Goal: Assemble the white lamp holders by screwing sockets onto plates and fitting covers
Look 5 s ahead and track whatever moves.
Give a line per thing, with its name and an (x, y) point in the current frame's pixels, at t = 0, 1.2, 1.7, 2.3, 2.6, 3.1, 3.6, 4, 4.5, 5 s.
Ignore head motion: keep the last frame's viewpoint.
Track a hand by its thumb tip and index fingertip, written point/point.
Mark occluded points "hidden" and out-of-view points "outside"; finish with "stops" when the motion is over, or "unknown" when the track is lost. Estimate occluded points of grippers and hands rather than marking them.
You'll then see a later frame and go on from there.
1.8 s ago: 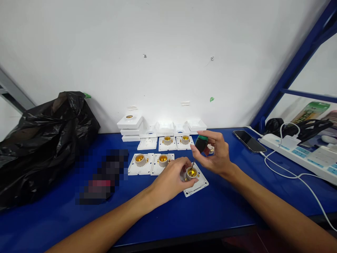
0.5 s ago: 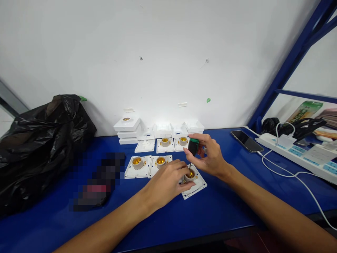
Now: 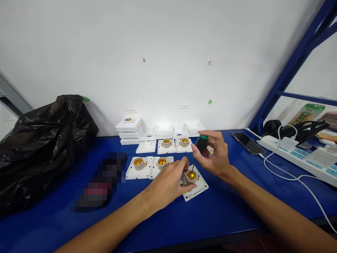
green and black screwdriver: (201, 146) (189, 153) (192, 153) (192, 147) (189, 147) (193, 151) (188, 151) (190, 149) (187, 149) (192, 152)
right hand: (193, 147)/(198, 134) (185, 159)/(183, 145) (184, 159)/(184, 143) (187, 151)/(187, 136) (188, 149)/(187, 136) (185, 156)/(190, 142) (184, 160)/(183, 143) (186, 155)/(184, 139) (185, 158)/(184, 141) (184, 157)/(185, 142)

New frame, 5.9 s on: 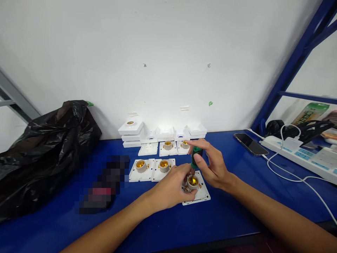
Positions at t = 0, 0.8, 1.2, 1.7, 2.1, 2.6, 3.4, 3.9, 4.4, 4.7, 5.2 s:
green and black screwdriver: (196, 159) (189, 159) (188, 158) (194, 162) (190, 160) (192, 160) (189, 159) (195, 161) (186, 160) (188, 157) (189, 158)
left hand: (195, 190)/(197, 178) (191, 195)/(193, 182) (191, 195)/(194, 182) (191, 195)/(193, 181) stops
right hand: (195, 156)/(186, 143) (183, 162)/(184, 149) (184, 164)/(186, 147) (184, 166)/(195, 151) (192, 162)/(186, 148) (193, 160)/(187, 147) (187, 161)/(186, 148) (185, 165)/(191, 149) (185, 164)/(181, 149) (186, 163)/(184, 147) (185, 164)/(186, 147)

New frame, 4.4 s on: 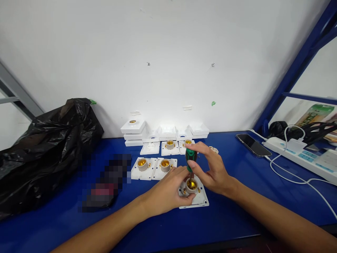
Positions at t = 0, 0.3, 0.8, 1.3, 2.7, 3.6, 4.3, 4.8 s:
right hand: (189, 164)/(186, 149) (190, 163)/(189, 147) (189, 164)/(190, 147) (194, 159)/(194, 147) (193, 159)/(192, 147) (192, 163)/(189, 149) (189, 167)/(185, 150) (189, 162)/(187, 148)

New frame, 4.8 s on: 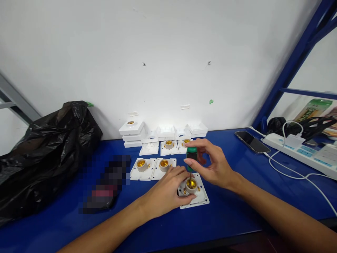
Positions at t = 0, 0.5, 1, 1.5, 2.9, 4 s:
right hand: (186, 161)/(184, 147) (186, 162)/(185, 148) (187, 161)/(183, 146) (189, 155)/(187, 146) (186, 161)/(190, 147) (189, 162)/(182, 149)

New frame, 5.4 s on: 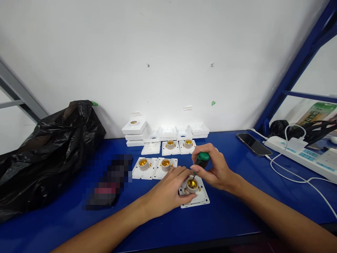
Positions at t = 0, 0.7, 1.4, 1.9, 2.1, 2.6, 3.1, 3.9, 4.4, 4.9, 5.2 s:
green and black screwdriver: (200, 162) (196, 163) (196, 163) (210, 143) (206, 142) (203, 143) (204, 141) (206, 138) (214, 141) stops
left hand: (195, 196)/(195, 180) (196, 193)/(194, 180) (198, 194)/(197, 178) (200, 207)/(197, 173) (196, 187)/(193, 175) (188, 173)/(193, 178) (189, 193)/(199, 188) (199, 203)/(189, 187) (195, 198)/(186, 186) (191, 179)/(188, 173) (189, 171)/(191, 170)
right hand: (191, 165)/(192, 156) (195, 163)/(182, 153) (190, 166)/(182, 154) (207, 133)/(209, 129) (200, 138)/(200, 132) (195, 142)/(194, 135) (198, 138)/(198, 133) (200, 136)/(200, 131) (211, 132)/(212, 128) (217, 127)/(218, 128) (217, 127)/(217, 128)

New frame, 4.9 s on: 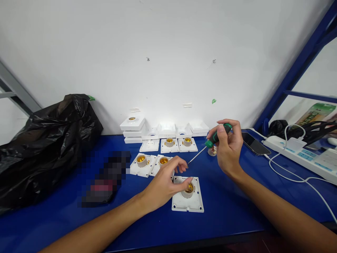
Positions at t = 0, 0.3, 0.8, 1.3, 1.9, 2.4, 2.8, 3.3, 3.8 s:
green and black screwdriver: (214, 138) (213, 139) (212, 141) (211, 142) (210, 143) (210, 145) (210, 145) (210, 145) (212, 148)
left hand: (190, 178)/(187, 171) (188, 170)/(191, 169) (187, 169)/(187, 173) (187, 169)/(186, 173) (187, 169)/(185, 174) (187, 170)/(185, 175) (187, 170)/(185, 175) (188, 171)/(186, 173) (190, 193)/(188, 168)
right hand: (219, 125)/(219, 126) (218, 125)/(218, 126) (217, 126)/(218, 126) (214, 129)/(215, 128) (214, 130)/(215, 129) (213, 134)/(216, 131) stops

